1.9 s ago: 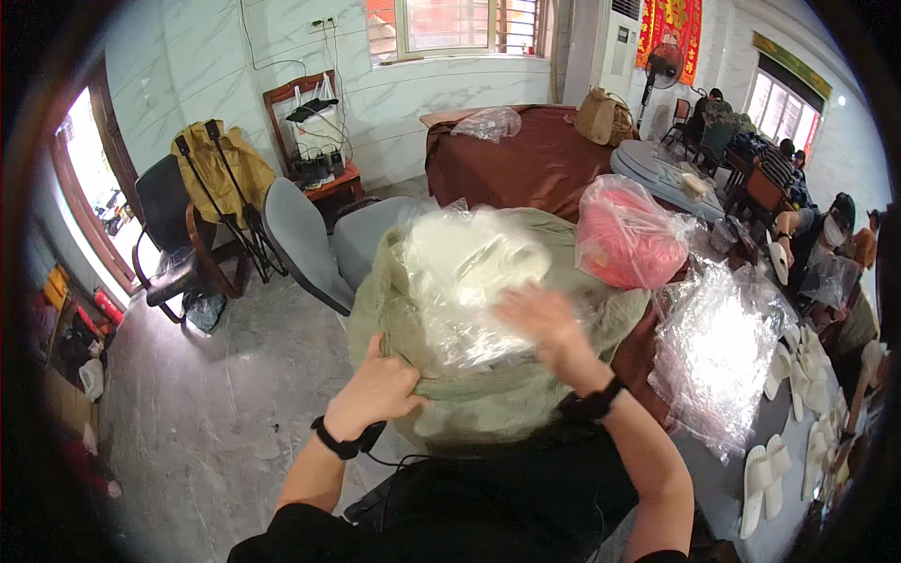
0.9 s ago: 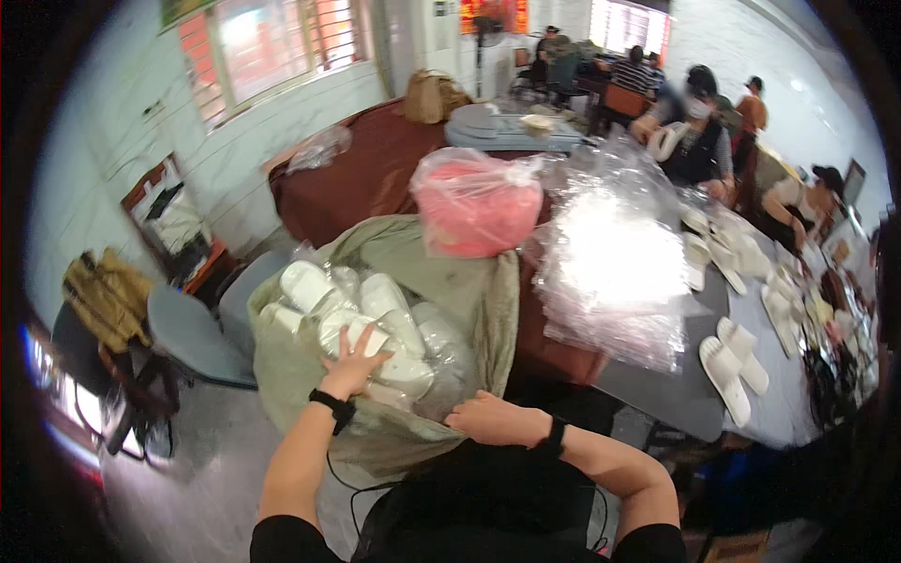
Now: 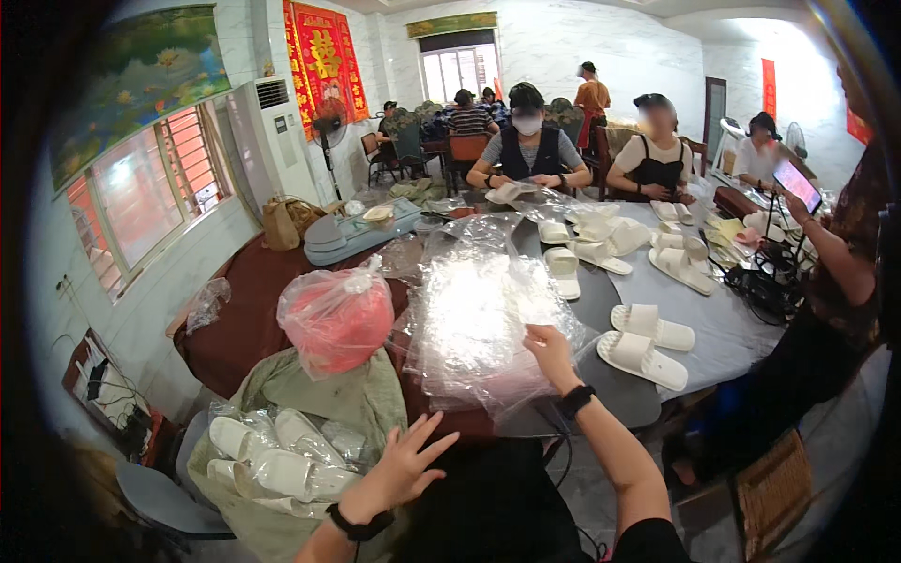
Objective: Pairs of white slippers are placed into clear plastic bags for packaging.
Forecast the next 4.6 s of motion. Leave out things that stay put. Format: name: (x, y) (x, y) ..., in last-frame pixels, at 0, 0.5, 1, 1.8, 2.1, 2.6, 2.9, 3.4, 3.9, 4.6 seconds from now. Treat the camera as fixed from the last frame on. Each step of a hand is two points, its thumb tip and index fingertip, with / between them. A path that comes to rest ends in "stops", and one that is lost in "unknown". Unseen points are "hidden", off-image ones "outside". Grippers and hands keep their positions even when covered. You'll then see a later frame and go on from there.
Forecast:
pair of white slippers: (645, 345) (645, 345) (637, 346) (623, 381) (577, 415) (547, 401) (506, 365) (491, 358) stops
clear plastic bag: (481, 324) (509, 324) (507, 326) (502, 323) (503, 332) (513, 348) (503, 364) (489, 369) (503, 378) (495, 359)
left hand: (441, 475)/(456, 433) (494, 420)/(506, 400) (500, 412)/(510, 397) (488, 403)/(510, 375) (501, 412)/(521, 370) (522, 439)/(563, 403) (506, 447)/(544, 412) (464, 453)/(492, 425) (468, 457)/(479, 443) (465, 418)/(474, 428)
right hand: (524, 341)/(527, 325) (578, 374)/(582, 353) (640, 362)/(636, 356) (637, 407)/(632, 393) (583, 443)/(580, 435) (540, 408)/(537, 397) (507, 372)/(507, 366) (513, 396)/(500, 378) (608, 398)/(576, 392) (516, 444)/(495, 405)

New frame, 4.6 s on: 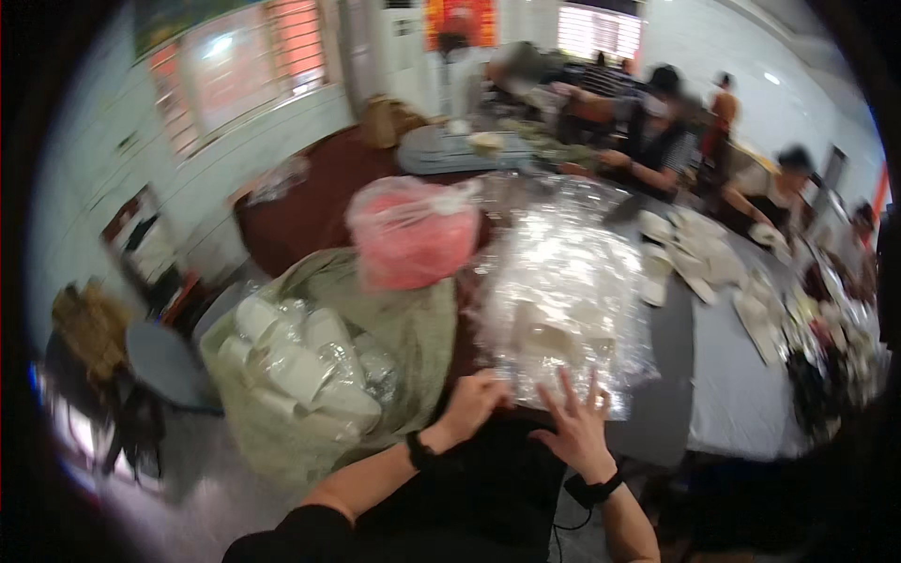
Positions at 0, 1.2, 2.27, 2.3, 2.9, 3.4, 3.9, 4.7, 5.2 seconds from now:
pair of white slippers: (563, 338) (309, 377) (317, 361) (323, 356) (332, 363) stops
clear plastic bag: (563, 338) (314, 392) (322, 370) (328, 365) (339, 375) stops
large green woven sack: (331, 363) (315, 386) (337, 374) (345, 373) (336, 364) stops
left hand: (506, 384)/(509, 398) (360, 505)/(351, 493) (372, 395)/(385, 364) (371, 395)/(385, 363) (430, 375)/(446, 338) (342, 400)/(350, 368) (283, 462)/(278, 441) (252, 474)/(251, 453) (458, 409)/(475, 371)
right hand: (541, 430)/(541, 384) (371, 445)/(352, 416) (423, 484)/(426, 476) (430, 481)/(432, 471) (550, 305)/(539, 275) (373, 421)/(342, 397) (376, 523)/(362, 522) (349, 531)/(352, 522) (436, 548)/(425, 528)

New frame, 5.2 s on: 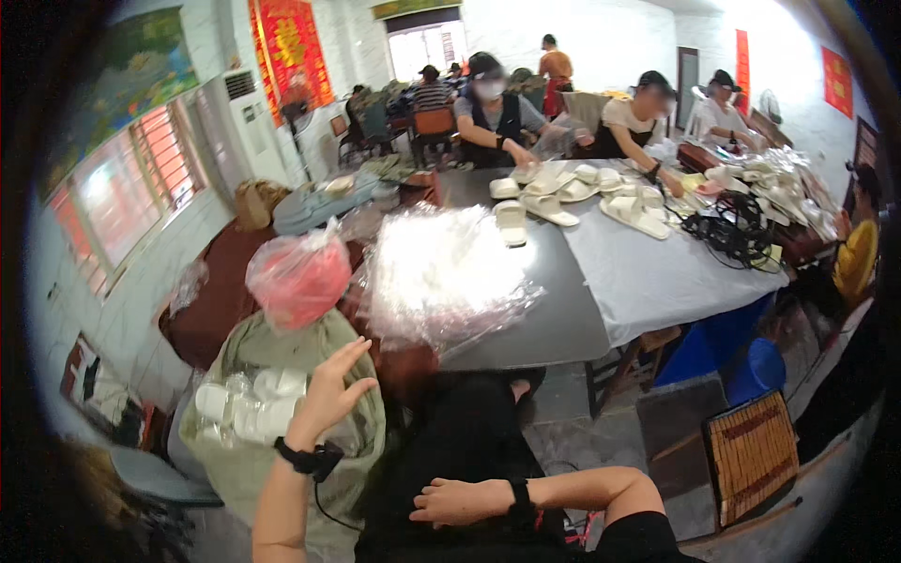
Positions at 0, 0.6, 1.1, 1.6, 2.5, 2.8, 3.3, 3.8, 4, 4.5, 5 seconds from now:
pair of white slippers: (529, 215) (529, 215) (518, 233) (563, 246) (609, 321) (551, 359) (539, 355) (507, 354) (499, 339) (491, 304) (488, 304)
clear plastic bag: (448, 277) (447, 278) (429, 279) (454, 277) (461, 280) (453, 273) (449, 280) (461, 282) (482, 306) (490, 315) (496, 330)
left hand: (372, 382)/(369, 344) (387, 308)/(381, 305) (388, 319)/(373, 329) (419, 307)/(398, 315) (510, 376)/(513, 361) (484, 352)/(483, 338) (453, 351)/(445, 330) (450, 348)/(469, 322) (460, 359)/(490, 331) (456, 403)/(489, 394) (443, 385)/(463, 377)
right hand: (435, 529)/(416, 515) (522, 275)/(521, 259) (506, 242)/(508, 232) (567, 241)/(567, 244) (636, 343)/(629, 329) (574, 393)/(570, 388) (561, 387)/(552, 372) (511, 364)/(512, 360) (498, 347)/(502, 340) (490, 318)/(487, 306) (587, 354)/(569, 336)

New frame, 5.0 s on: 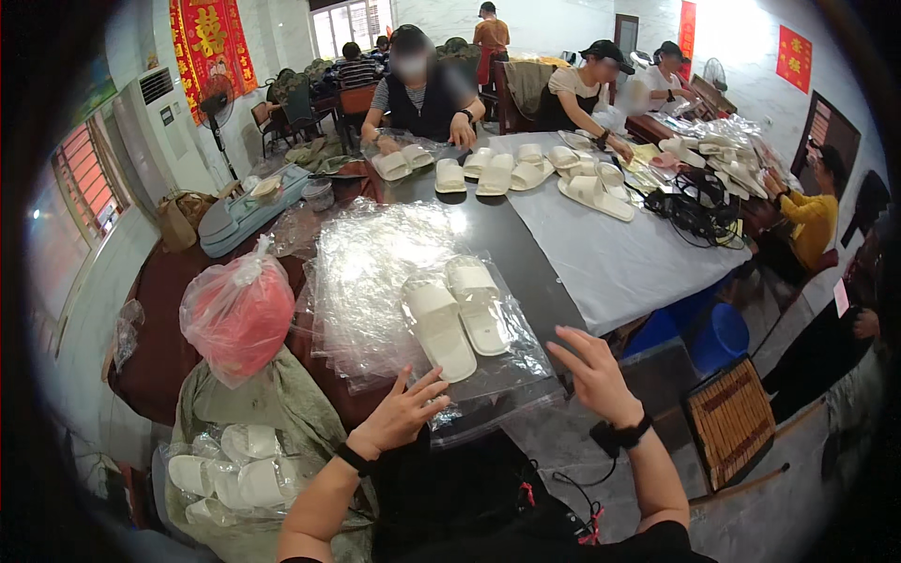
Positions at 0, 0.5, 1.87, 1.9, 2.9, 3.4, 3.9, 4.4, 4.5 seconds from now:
pair of white slippers: (458, 315) (462, 316) (195, 506) (214, 509) (241, 477) stops
clear plastic bag: (472, 345) (461, 320) (202, 528) (219, 526) (246, 481) stops
pair of white slippers: hidden hidden hidden hidden (459, 186) (459, 186) (462, 191) (488, 205) (509, 204)
large green woven sack: (265, 457) (265, 457) (281, 467) (282, 467) (245, 444) stops
left hand: (423, 411)/(445, 401) (417, 389)/(416, 391) outside outside (395, 424)/(396, 372) (429, 387)/(422, 352) (433, 395)/(429, 365) stops
right hand: (579, 366)/(560, 351) (528, 355)/(532, 350) (273, 496)/(246, 499) (278, 515)/(249, 525) (492, 537)/(479, 531) (524, 506)/(510, 511) (454, 202)/(459, 178) (478, 207)/(494, 197) (502, 208)/(520, 202)

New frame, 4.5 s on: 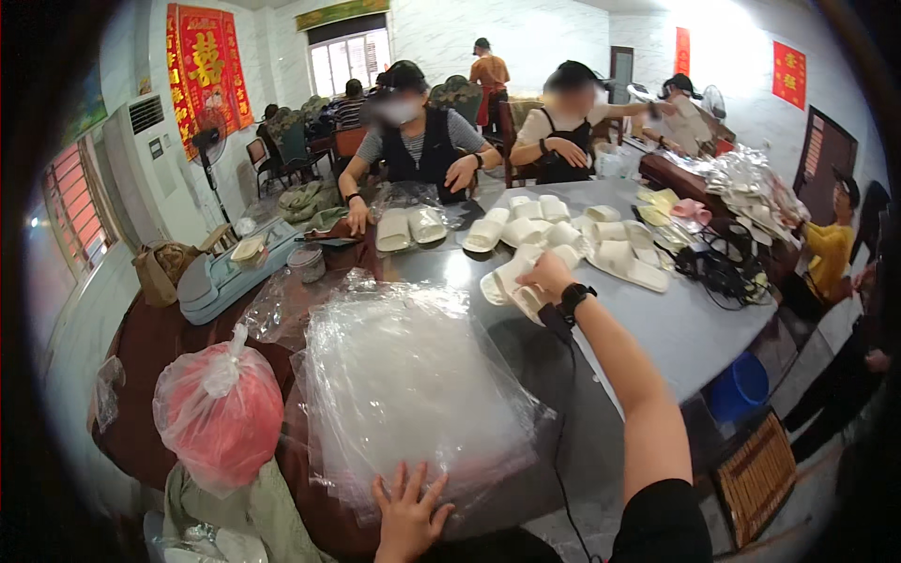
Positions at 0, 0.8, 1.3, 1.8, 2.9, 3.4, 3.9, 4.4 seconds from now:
pair of white slippers: (524, 279) (580, 358) (607, 410) (581, 493) (490, 442) (475, 440) stops
clear plastic bag: (415, 394) (413, 391) (407, 398) (411, 400) (497, 458) (486, 463) (486, 457) (474, 431)
left hand: (452, 508)/(443, 480) (431, 508)/(436, 472) (417, 482)/(418, 478) (465, 504)/(463, 483) (490, 542)/(527, 517) (443, 543)/(479, 521) (447, 531)/(464, 519) (426, 509)/(419, 514)
right hand: (516, 284)/(535, 274) (595, 368)/(582, 371) (621, 426)/(610, 412) (606, 504)/(593, 490) (491, 463)/(491, 448) (518, 498)/(497, 485) (598, 473)/(559, 473) (554, 446)/(563, 434)

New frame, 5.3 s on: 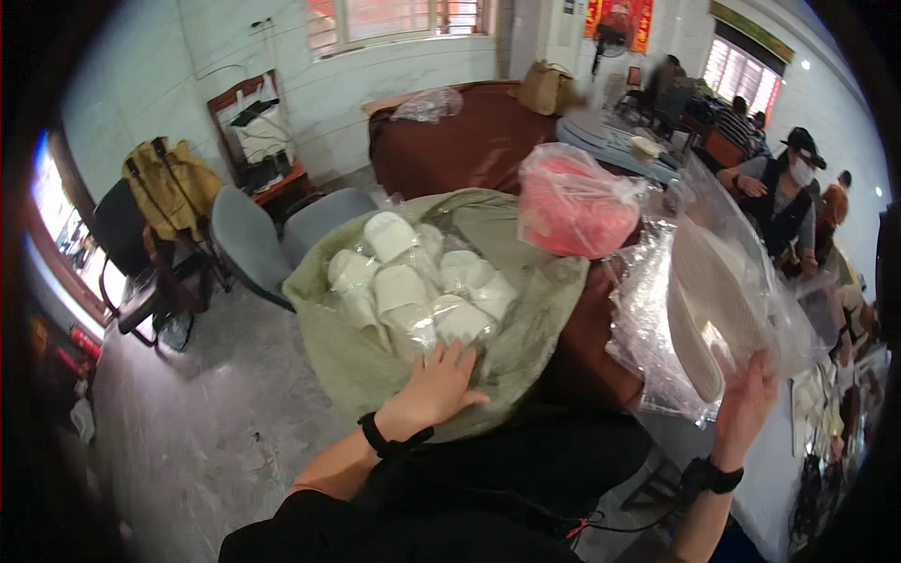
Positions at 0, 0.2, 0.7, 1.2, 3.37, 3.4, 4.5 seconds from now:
pair of white slippers: (715, 310) (563, 230) (422, 281) (414, 278) hidden hidden hidden
clear plastic bag: (732, 289) (577, 252) (434, 292) (428, 291) hidden hidden hidden
pair of white slippers: (805, 415) (805, 415) (805, 415) (805, 415) (805, 415) (805, 415) (753, 396)
clear plastic bag: (655, 321) (655, 321) (655, 321) (655, 321) (688, 337) (688, 335) (666, 367)
large green woven sack: (436, 310) (432, 314) (451, 305) (454, 306) (458, 263) stops
left hand: (483, 398)/(470, 352) (457, 437)/(454, 409) (459, 402)/(461, 383) (412, 344)/(444, 301) (625, 440)/(658, 413) (625, 441)/(658, 413) (623, 413)/(646, 401)
right hand: (753, 350)/(750, 332) (606, 318)/(599, 295) (474, 357)/(460, 337) (524, 382)/(521, 371) (769, 435)/(782, 420) (771, 434)/(783, 420) (741, 438)/(736, 435)

